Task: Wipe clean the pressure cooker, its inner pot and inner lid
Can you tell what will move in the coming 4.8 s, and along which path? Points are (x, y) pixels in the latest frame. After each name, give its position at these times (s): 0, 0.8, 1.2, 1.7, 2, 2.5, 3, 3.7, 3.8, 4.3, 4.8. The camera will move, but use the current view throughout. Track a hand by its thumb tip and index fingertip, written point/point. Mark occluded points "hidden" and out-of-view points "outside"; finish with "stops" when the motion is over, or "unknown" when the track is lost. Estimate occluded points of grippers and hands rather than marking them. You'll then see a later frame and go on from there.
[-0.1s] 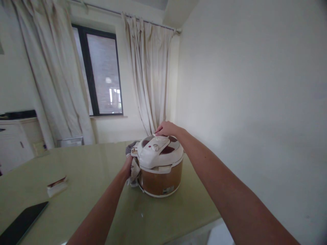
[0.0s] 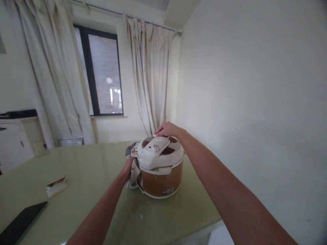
grey patterned cleaning cloth: (133, 168) (172, 188) (168, 191) (137, 180) (148, 185) (165, 192) (177, 200) (174, 145) (174, 145) (169, 157) (173, 145)
left hand: (137, 152)/(140, 154) (177, 193)/(185, 188) (163, 197)/(174, 199) (141, 179)/(135, 166) unknown
right hand: (157, 136)/(156, 134) (157, 136)/(156, 134) (157, 136)/(156, 134) (156, 136)/(156, 134) (156, 136)/(156, 134) (156, 136)/(156, 134) (182, 179)/(182, 165) (168, 135)/(171, 134) (168, 135)/(170, 135) (170, 143)/(172, 142) (170, 134)/(173, 136)

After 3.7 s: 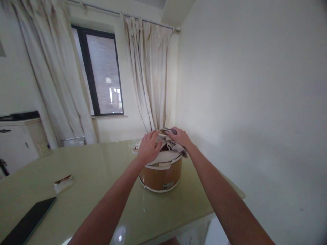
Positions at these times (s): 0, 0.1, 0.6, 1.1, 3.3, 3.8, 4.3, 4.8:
grey patterned cleaning cloth: (173, 143) (173, 143) (168, 154) (172, 142) hidden (171, 180) (159, 172) (156, 176)
right hand: (167, 133)/(170, 132) (167, 133)/(169, 133) (168, 141)/(170, 140) (169, 132)/(172, 135) unknown

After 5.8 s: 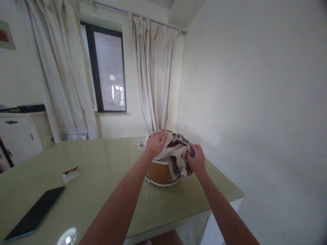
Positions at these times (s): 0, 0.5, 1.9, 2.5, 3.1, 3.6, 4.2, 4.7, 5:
grey patterned cleaning cloth: (177, 157) (186, 159) (150, 176) (140, 153) (139, 158) (137, 156) (132, 153) (133, 170) (134, 174)
left hand: (166, 134)/(169, 134) (165, 134)/(169, 137) (158, 182)/(152, 169) (142, 139)/(140, 132) (141, 147)/(142, 143) (139, 145)/(139, 139) (134, 144)/(134, 139) (134, 161)/(136, 153) (134, 175)/(132, 165)
right hand: (186, 152)/(185, 147) (186, 149)/(186, 146) (152, 178)/(142, 165) (161, 128)/(163, 127) (159, 130)/(162, 131) (159, 130)/(162, 131) (156, 132)/(161, 132) stops

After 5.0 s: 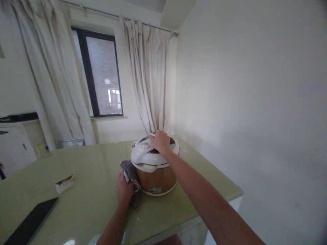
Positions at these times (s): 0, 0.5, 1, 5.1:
grey patterned cleaning cloth: (132, 180) (133, 180) (133, 179) (120, 198)
gold and white pressure cooker body: (156, 178) (156, 178) (156, 177) (124, 154)
white pressure cooker lid with steel underside: (155, 151) (154, 151) (155, 151) (179, 170)
left hand: (131, 180)/(130, 170) (130, 179)/(129, 170) (131, 180)/(130, 170) (114, 196)/(125, 188)
right hand: (151, 135)/(157, 134) (151, 137)/(156, 135) (151, 137)/(156, 136) (197, 165)/(187, 162)

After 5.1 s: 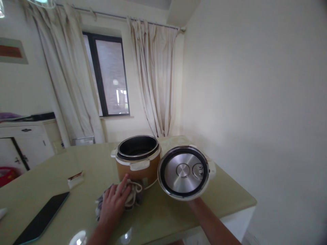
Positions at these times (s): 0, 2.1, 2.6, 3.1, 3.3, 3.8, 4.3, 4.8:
grey patterned cleaning cloth: (125, 196) (162, 186) (162, 186) (162, 186) (162, 186) (157, 187) (158, 178) (165, 184)
white pressure cooker lid with steel underside: (184, 172) hidden (162, 182) (164, 183) (165, 184) (167, 187) (165, 181) (164, 181)
left hand: (119, 194)/(130, 187) (143, 171)/(135, 164) (145, 184)/(143, 179) (145, 185)/(144, 179) (147, 185)/(146, 180) (149, 186)/(143, 173) (146, 187)/(145, 170) (145, 184)/(142, 171)

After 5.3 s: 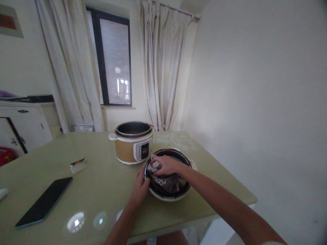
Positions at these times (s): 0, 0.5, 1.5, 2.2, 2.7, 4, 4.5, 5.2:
grey patterned cleaning cloth: (165, 177) (175, 182) (164, 187) (161, 174) (173, 180) (166, 170) (162, 185) (166, 180)
right hand: (155, 175)/(151, 164) (178, 185)/(174, 181) (166, 194)/(159, 182) (157, 170)/(151, 162) (171, 176)/(170, 171) (163, 162)/(163, 157) (161, 187)/(161, 179) (188, 158)/(187, 155)

